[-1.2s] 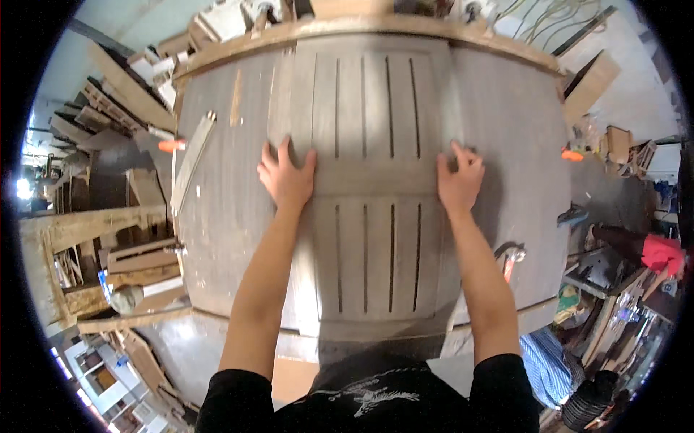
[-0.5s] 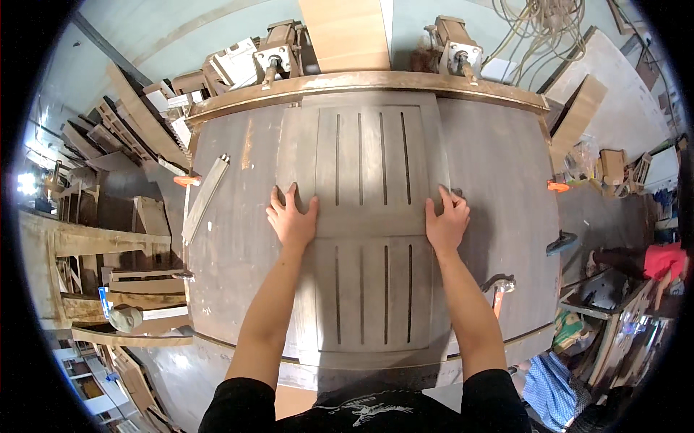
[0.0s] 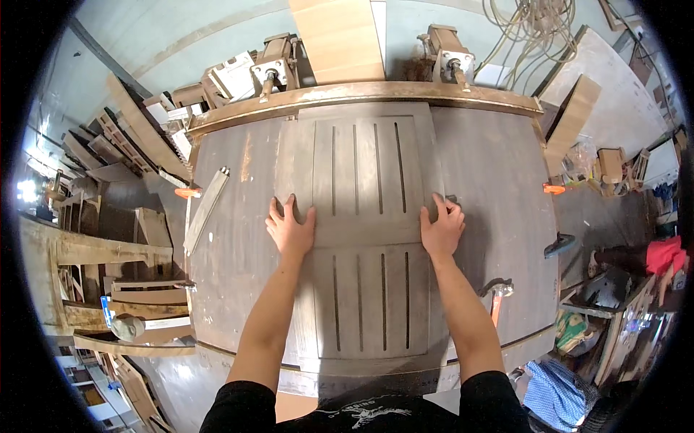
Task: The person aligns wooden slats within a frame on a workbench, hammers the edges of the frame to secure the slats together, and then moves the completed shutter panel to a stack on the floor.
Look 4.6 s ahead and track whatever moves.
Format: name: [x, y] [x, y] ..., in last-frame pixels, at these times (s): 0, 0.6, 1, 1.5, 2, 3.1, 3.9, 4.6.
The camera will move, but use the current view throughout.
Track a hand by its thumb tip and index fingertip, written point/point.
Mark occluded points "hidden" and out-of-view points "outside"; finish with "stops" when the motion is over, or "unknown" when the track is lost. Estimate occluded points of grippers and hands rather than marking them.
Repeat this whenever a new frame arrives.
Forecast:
slatted wooden shutter panel: [367, 232] [364, 228] [369, 232] [418, 262] [284, 317] [314, 296] [350, 299] outside
left hand: [312, 212]/[291, 196] [308, 219]/[288, 199] [312, 327]/[296, 310] [357, 355]/[345, 335] [224, 392]/[235, 371] [280, 401]/[286, 405] [260, 359]/[275, 354] [464, 432]/[472, 422]
right hand: [424, 211]/[437, 195] [422, 230]/[441, 204] [429, 319]/[457, 300] [514, 367]/[521, 331] [335, 390]/[344, 360] [416, 356]/[429, 341] [436, 338]/[443, 322] outside

